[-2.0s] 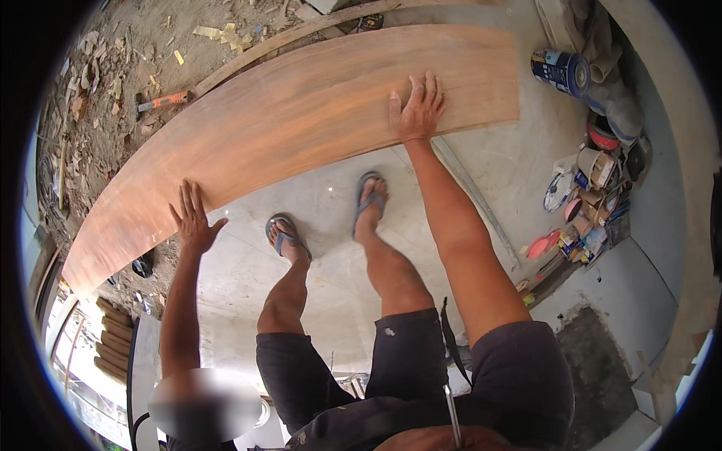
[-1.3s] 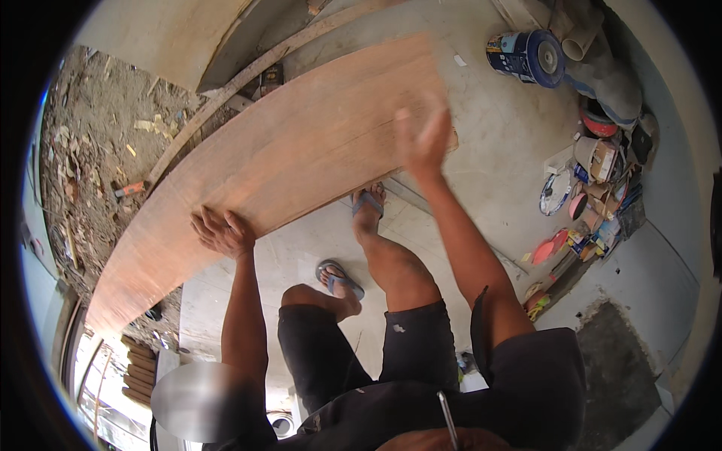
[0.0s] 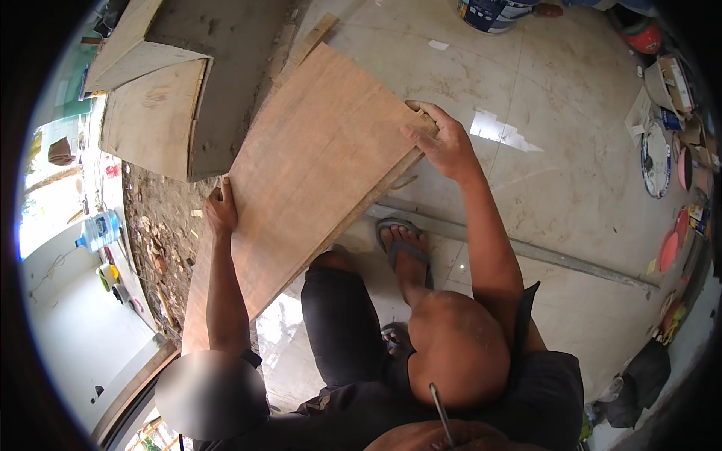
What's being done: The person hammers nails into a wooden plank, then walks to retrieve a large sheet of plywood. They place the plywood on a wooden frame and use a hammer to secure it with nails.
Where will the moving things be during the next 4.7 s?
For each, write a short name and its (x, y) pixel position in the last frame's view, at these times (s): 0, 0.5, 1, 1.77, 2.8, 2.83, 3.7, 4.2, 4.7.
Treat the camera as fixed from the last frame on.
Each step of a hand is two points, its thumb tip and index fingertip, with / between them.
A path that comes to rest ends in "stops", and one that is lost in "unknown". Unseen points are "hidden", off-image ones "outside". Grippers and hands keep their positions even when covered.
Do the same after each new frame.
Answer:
long plywood sheet: (288, 180) (287, 181) (287, 179) (289, 176) (265, 212) (266, 213) (251, 251) (259, 239) (247, 258)
left hand: (225, 177)/(224, 200) (225, 177)/(224, 199) (225, 171)/(224, 198) (224, 169)/(224, 194) (229, 170)/(229, 185) (229, 170)/(230, 185) (269, 193)/(245, 178) (329, 232)/(301, 197) (326, 222)/(305, 191)
right hand: (405, 127)/(412, 107) (405, 125)/(415, 101) (414, 120)/(421, 101) (412, 116)/(422, 107) (432, 115)/(442, 104) (433, 114)/(443, 103) (437, 114)/(452, 104) (437, 107)/(445, 99) (448, 101)/(458, 95)

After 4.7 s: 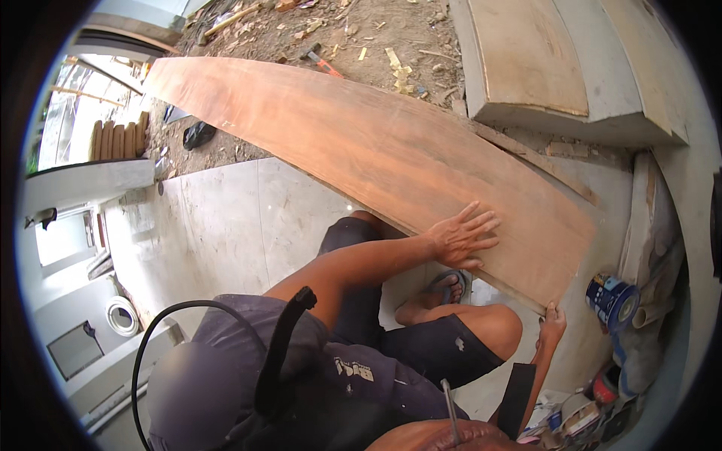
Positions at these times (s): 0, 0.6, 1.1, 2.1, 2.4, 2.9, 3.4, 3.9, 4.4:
long plywood sheet: (378, 147) (331, 127) (303, 121) (410, 156) (428, 172) (510, 208) (495, 204) (528, 241) (543, 253)
orange-handled hammer: (322, 62) (322, 62) (323, 67) (524, 129) (590, 340) (541, 323) (531, 318) (549, 323) (549, 323)
left hand: (481, 265)/(498, 240) (489, 272)/(503, 250) (478, 276)/(494, 256) (475, 264)/(491, 233) (473, 260)/(493, 228) (459, 258)/(480, 227) (445, 258)/(466, 221) (456, 264)/(472, 225) unknown
right hand: (551, 305)/(552, 304) (362, 76)/(375, 66) (341, 94)/(351, 88) (498, 116)/(500, 122) (586, 320)/(586, 323) (533, 321)/(532, 324) (525, 316)/(531, 320) (542, 310)/(549, 294) (541, 306)/(546, 294)

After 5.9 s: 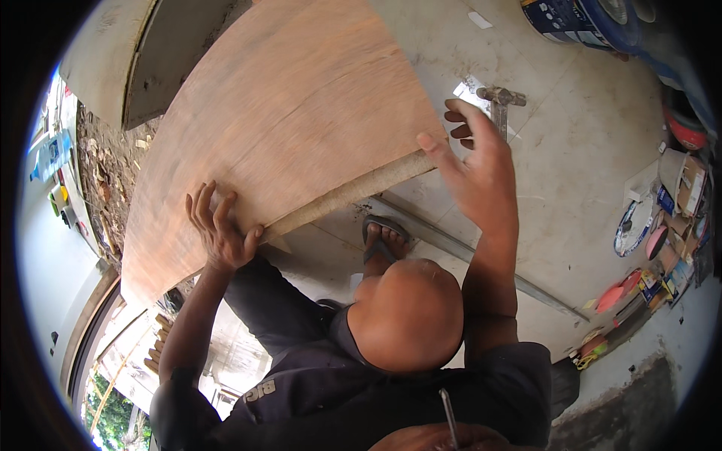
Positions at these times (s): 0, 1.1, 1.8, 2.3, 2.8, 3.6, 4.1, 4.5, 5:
long plywood sheet: (254, 141) (244, 147) (245, 147) (247, 157) (228, 168) (232, 178) (220, 179) (223, 172) (225, 172)
orange-handled hammer: (500, 118) (500, 118) (500, 118) (500, 118) (500, 118) (500, 118) (500, 118) (505, 137) (580, 196)
metal nail: (449, 417) (449, 417) (449, 417) (462, 303) (452, 122) (441, 143) (447, 146) stops
left hand: (260, 224)/(229, 192) (396, 214)/(391, 152) (372, 193)/(394, 186) (382, 192)/(404, 184) (385, 192)/(408, 181) (396, 197)/(411, 184) (387, 191)/(404, 180) (395, 199)/(411, 188) (387, 209)/(403, 203)
right hand: (426, 136)/(452, 108) (418, 136)/(429, 105) (462, 337)/(517, 273) (485, 188)/(482, 177) (455, 131)/(454, 111) (466, 149)/(458, 139) (479, 129)/(485, 82) (496, 143)/(512, 144) (569, 245)/(576, 214)

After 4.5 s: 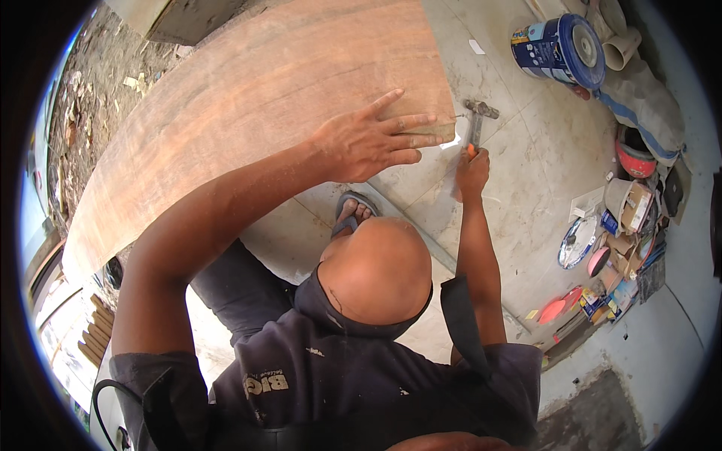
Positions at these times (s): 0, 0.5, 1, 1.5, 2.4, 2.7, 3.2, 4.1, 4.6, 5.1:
long plywood sheet: (237, 107) (238, 109) (242, 105) (236, 107) (237, 107) (273, 82) (291, 82) (243, 109) stops
orange-handled hammer: (472, 144) (546, 166) (515, 155) (552, 156) (518, 156) (619, 208) (518, 177) (519, 164) (528, 172) (567, 190)
left hand: (395, 162)/(407, 157) (385, 171)/(397, 170) (382, 175)/(386, 173) (381, 173)/(386, 171) (386, 172)/(390, 170) (382, 173)/(386, 171) (372, 191)/(394, 174) (383, 176)/(387, 175) stops
right hand: (464, 147)/(477, 151) (542, 194)/(543, 178) (517, 185)/(531, 152) (542, 188)/(567, 152) (518, 192)/(536, 161) (596, 218)/(596, 192) (508, 192)/(521, 172) (521, 197)/(531, 166) (522, 203)/(531, 191) (549, 218)/(553, 199)

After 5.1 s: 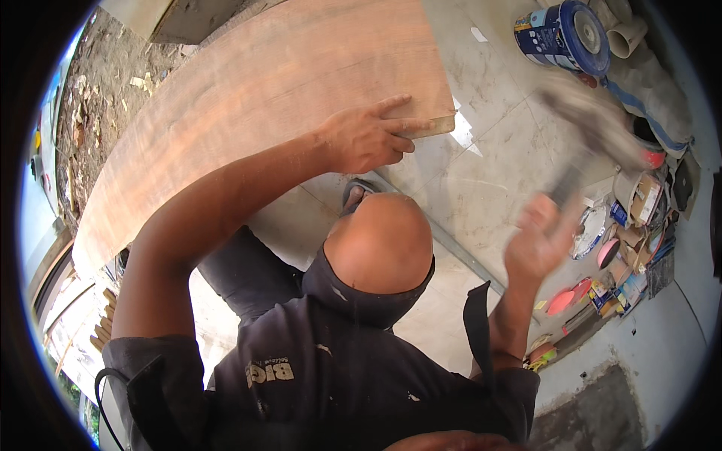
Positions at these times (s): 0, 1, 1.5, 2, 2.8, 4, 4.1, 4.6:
long plywood sheet: (246, 104) (244, 99) (242, 104) (244, 104) (241, 105) (237, 106) (241, 106) (221, 115)
orange-handled hammer: (567, 180) (608, 282) (608, 298) (576, 259) (540, 215) (509, 174) (571, 245) (484, 100)
right hand: (549, 209)/(555, 190) (549, 264)/(564, 232) (534, 244)/(549, 214) (518, 217)/(538, 191) (492, 196)/(518, 177) (492, 192)/(507, 187) (512, 206)/(528, 200) (464, 115)/(476, 119)

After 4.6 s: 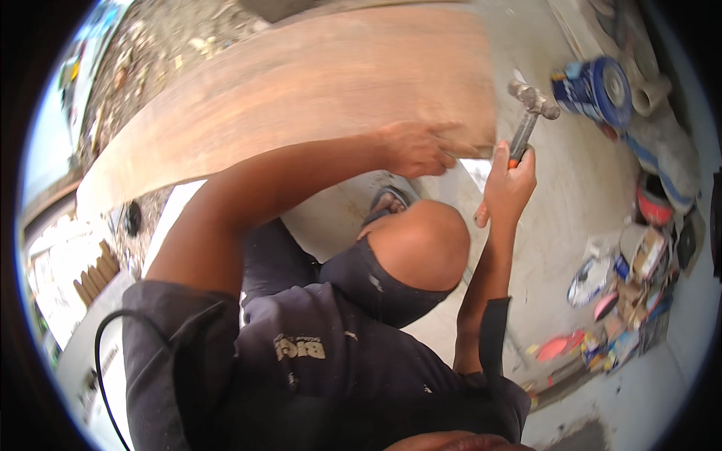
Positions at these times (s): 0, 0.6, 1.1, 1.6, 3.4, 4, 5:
long plywood sheet: (288, 90) (200, 125) (196, 119) (168, 132) (146, 159) (136, 162) (150, 140)
orange-handled hammer: (522, 135) (510, 119) (522, 120) (529, 135) (245, 145) (227, 140) (225, 142)
left hand: (437, 173)/(436, 171) (377, 121)/(381, 95) (167, 149)/(155, 158) (177, 144)/(163, 151) (127, 124)/(128, 134) (109, 119)/(110, 128) (123, 102)/(119, 110)
right hand: (504, 144)/(512, 151) (492, 117)/(507, 132) (505, 117)/(520, 132) (513, 125)/(526, 136) (237, 159)/(253, 144) (224, 168)/(234, 137) (220, 169)/(233, 133)

